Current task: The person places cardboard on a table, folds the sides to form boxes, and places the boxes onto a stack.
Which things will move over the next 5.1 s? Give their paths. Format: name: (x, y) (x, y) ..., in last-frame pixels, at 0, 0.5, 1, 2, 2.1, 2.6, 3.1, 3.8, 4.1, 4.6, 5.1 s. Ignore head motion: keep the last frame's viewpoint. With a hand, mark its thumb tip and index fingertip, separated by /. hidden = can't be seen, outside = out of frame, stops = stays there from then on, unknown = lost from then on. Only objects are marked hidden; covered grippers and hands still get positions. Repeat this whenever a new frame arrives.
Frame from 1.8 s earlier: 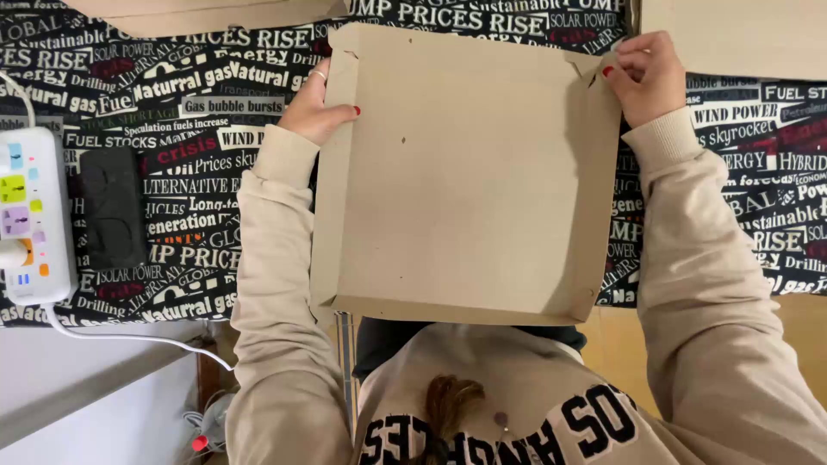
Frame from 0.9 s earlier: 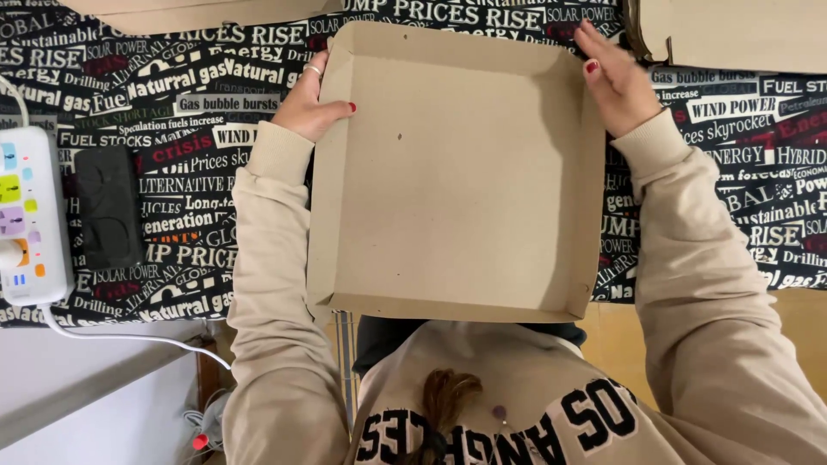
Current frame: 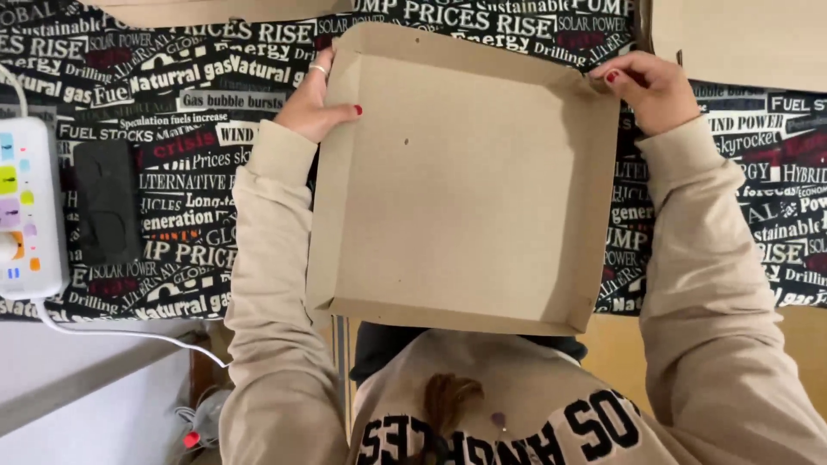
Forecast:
brown cardboard tray with small dark spots: (460, 183) (468, 179) (486, 108) (464, 173) (464, 173) (468, 176) (466, 103) (441, 168) (459, 191) (452, 202) (457, 205)
left hand: (359, 109)/(345, 41) (371, 109)/(357, 44) (326, 93)/(328, 49) (330, 69)/(345, 61) (332, 63)/(346, 59) (332, 49)/(351, 51) (328, 59)/(324, 16) (306, 74)/(337, 54) (350, 87)/(386, 70) (341, 91)/(388, 66) (347, 74)/(358, 56)
right hand: (611, 72)/(597, 72) (588, 79)/(591, 57) (664, 92)/(659, 89) (581, 22)/(571, 16) (577, 23)/(563, 16) (557, 39)/outside (608, 20)/(611, 18) (539, 151)/(554, 139) (556, 33)/(544, 13) (539, 60)/(522, 19) (544, 106)/(562, 53)

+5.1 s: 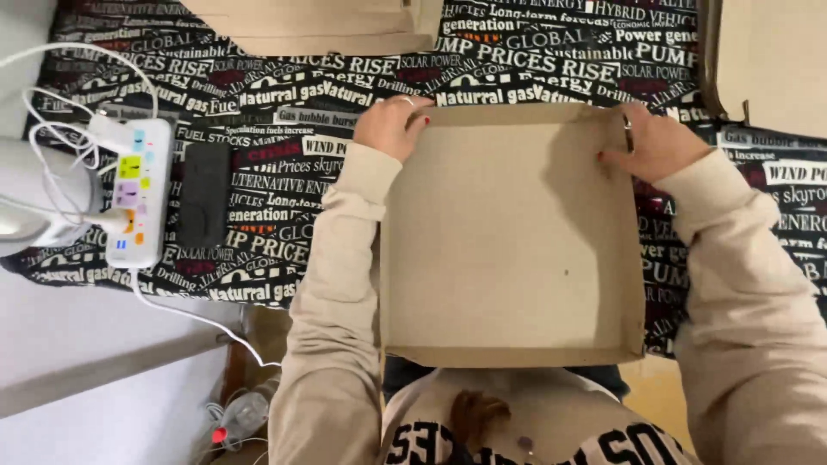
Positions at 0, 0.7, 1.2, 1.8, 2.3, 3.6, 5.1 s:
brown cardboard tray with small dark spots: (509, 238) (514, 156) (366, 177) (358, 177) stops
plain tan foldable cardboard tray: (775, 62) (775, 62) (775, 62) (775, 62) outside (693, 275) (695, 287)
left hand: (420, 113)/(431, 99) (387, 238)/(348, 169) (435, 311)/(429, 283) (497, 323)/(514, 326) (509, 354)/(524, 351) (511, 318)/(520, 255) (507, 302)/(542, 261)
right hand: (602, 153)/(622, 107) (689, 115)/(690, 80) (518, 114)/(513, 78) (709, 127)/(727, 95) (749, 92)/(761, 102) (789, 191)/(810, 156) (766, 142)/(755, 135)

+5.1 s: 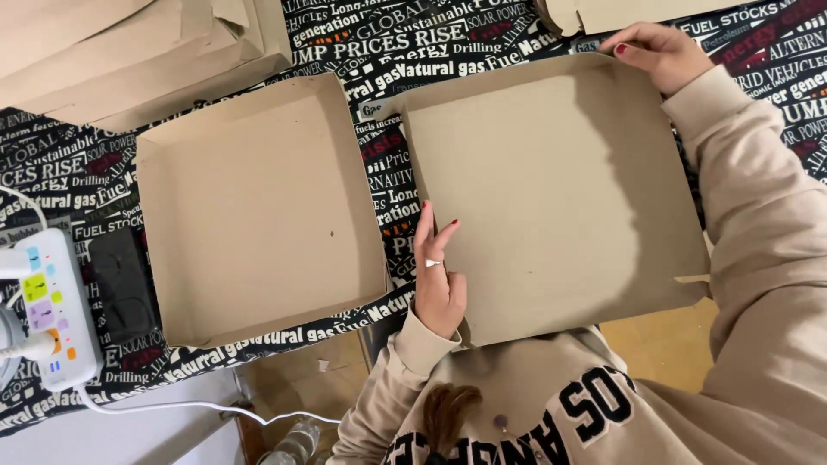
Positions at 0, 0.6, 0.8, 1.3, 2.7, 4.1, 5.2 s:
plain tan foldable cardboard tray: (556, 200) (539, 193) (542, 197) (528, 202) (535, 199) (532, 207) (530, 199)
left hand: (446, 274)/(459, 226) (446, 276)/(453, 226) (447, 277)/(456, 228) (446, 276)/(454, 227) (424, 317)/(412, 275) stops
right hand: (615, 49)/(605, 46) (624, 40)/(611, 46) (621, 58)/(619, 38) (599, 45)/(588, 48) (673, 149)/(673, 119) (649, 77)/(636, 68) (681, 90)/(648, 58)

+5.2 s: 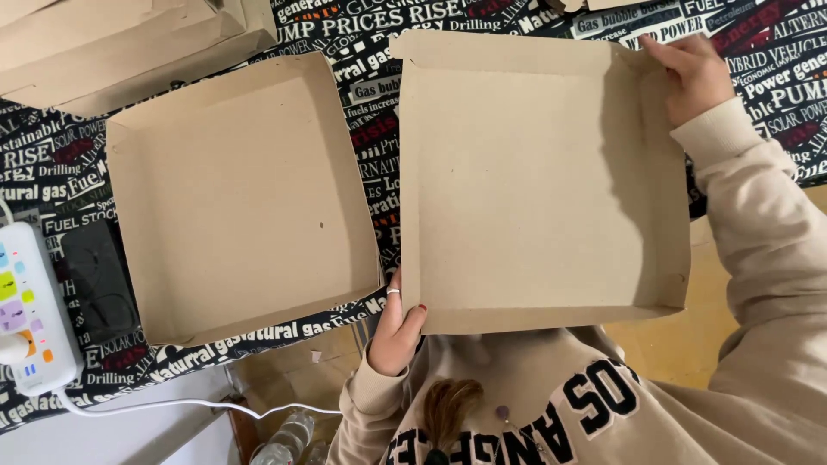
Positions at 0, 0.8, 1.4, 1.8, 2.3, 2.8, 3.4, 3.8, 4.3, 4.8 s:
plain tan foldable cardboard tray: (540, 185) (538, 184) (539, 181) (539, 182) (551, 180) (516, 119) (519, 185) (522, 189) (523, 191) (532, 184)
left hand: (420, 304)/(407, 261) (420, 305)/(409, 260) (422, 304)/(409, 260) (423, 304)/(411, 260) (426, 300)/(413, 254) (458, 290)/(400, 223) (425, 320)/(398, 256) (426, 315)/(399, 254) stops
right hand: (678, 72)/(646, 38) (664, 53)/(640, 48) (668, 48)/(646, 49) (652, 48)/(637, 50) (639, 61)/(649, 52) (671, 184)/(671, 156) (602, 56)/(610, 13) (621, 51)/(615, 49) (613, 81)/(613, 59) (648, 35)/(654, 36)

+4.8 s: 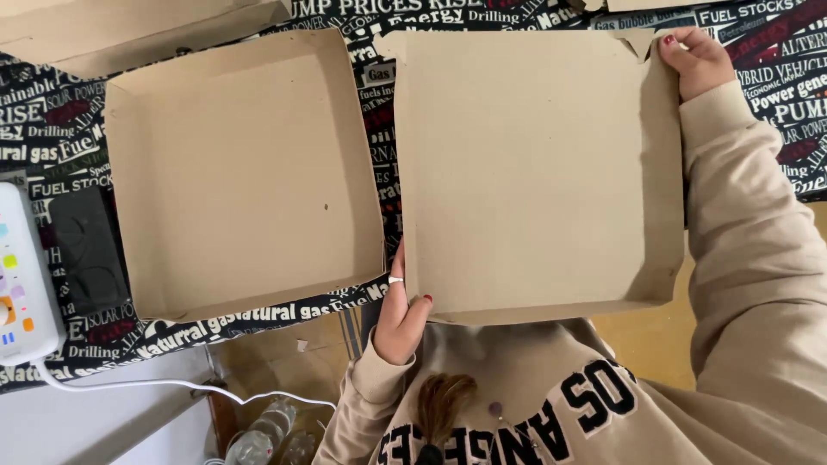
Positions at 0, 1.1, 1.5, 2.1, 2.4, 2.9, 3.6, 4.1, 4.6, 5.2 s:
plain tan foldable cardboard tray: (539, 178) (542, 186) (542, 187) (541, 191) (540, 186) (544, 181) (544, 181) (541, 182) (556, 165) (520, 126)
left hand: (422, 297)/(404, 238) (423, 295)/(408, 238) (423, 295)/(410, 239) (422, 296)/(409, 238) (421, 295)/(407, 239) (424, 296)/(411, 242) (422, 292)/(405, 239) (422, 293)/(408, 242) (428, 285)/(412, 234) (446, 275)/(400, 212)
right hand: (660, 40)/(666, 42) (661, 54)/(663, 53) (674, 52)/(672, 44) (638, 76)/(634, 43) (671, 29)/(620, 38) (658, 52)/(634, 45) (684, 58)/(669, 65) (664, 67)/(666, 54) (678, 66)/(673, 53) (670, 192)/(670, 156)

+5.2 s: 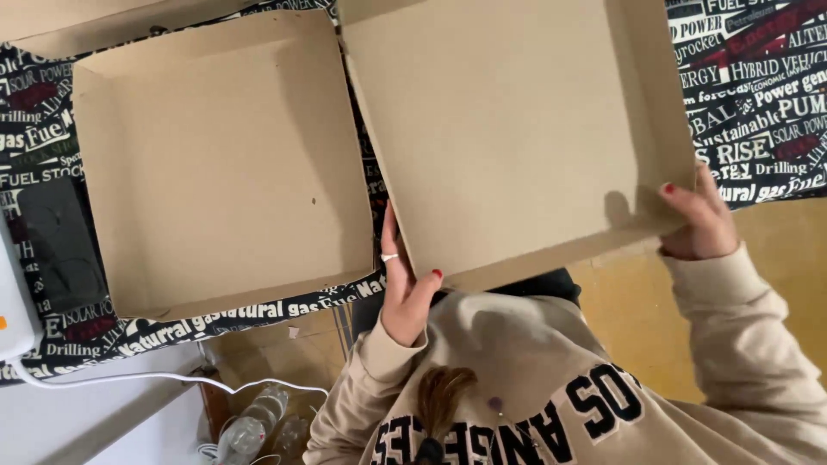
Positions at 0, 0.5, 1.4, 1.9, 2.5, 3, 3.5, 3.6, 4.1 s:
brown cardboard tray with small dark spots: (222, 167) (222, 167) (222, 167) (222, 167) (222, 167) (216, 162) (211, 266) (252, 259) (418, 88)
plain tan foldable cardboard tray: (517, 116) (527, 172) (525, 167) (523, 171) (535, 174) (527, 151) (455, 139) (455, 139) hidden
left hand: (437, 271)/(390, 206) (423, 300)/(397, 230) (424, 296)/(398, 227) (424, 299)/(400, 229) (418, 298)/(402, 244) (338, 263)/(335, 270) outside outside (176, 27)/outside
right hand: (668, 185)/(671, 148) (657, 39)/(649, 21) (641, 32)/(633, 18) (629, 26)/(630, 28) (666, 132)/(657, 109) (666, 121)/(657, 95) (588, 74)/(595, 30) (579, 64)/outside (628, 139)/(646, 66)

